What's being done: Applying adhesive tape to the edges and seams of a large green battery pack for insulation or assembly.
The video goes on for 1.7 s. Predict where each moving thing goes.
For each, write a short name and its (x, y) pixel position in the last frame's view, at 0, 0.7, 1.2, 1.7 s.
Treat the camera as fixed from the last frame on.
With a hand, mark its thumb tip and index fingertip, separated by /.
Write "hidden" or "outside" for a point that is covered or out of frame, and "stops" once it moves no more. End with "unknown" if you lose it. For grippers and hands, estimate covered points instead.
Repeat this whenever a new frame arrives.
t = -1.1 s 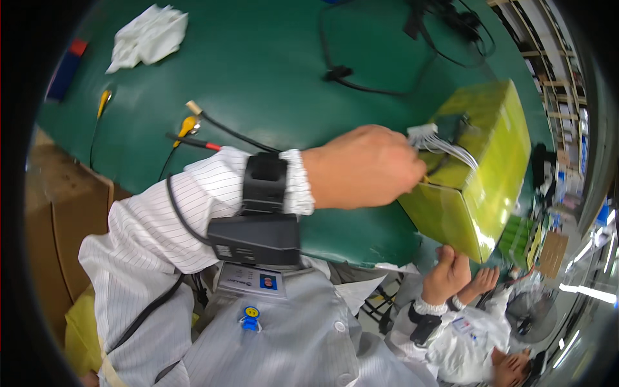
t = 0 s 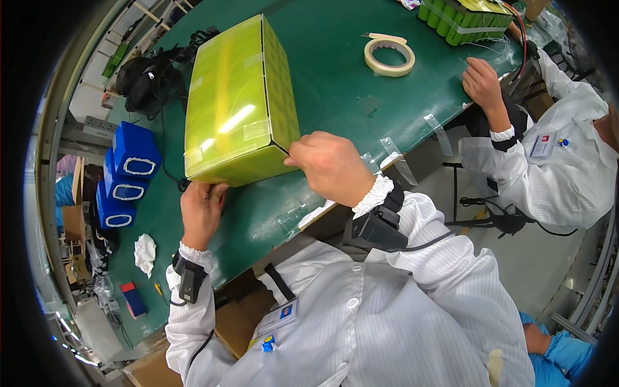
left hand: (224, 184)/(219, 179) (217, 185)/(175, 177) (269, 186)/(289, 162) (337, 197)/(342, 179)
right hand: (298, 161)/(298, 161) (316, 176)/(331, 167) (415, 187)/(414, 177) (419, 171)/(421, 183)

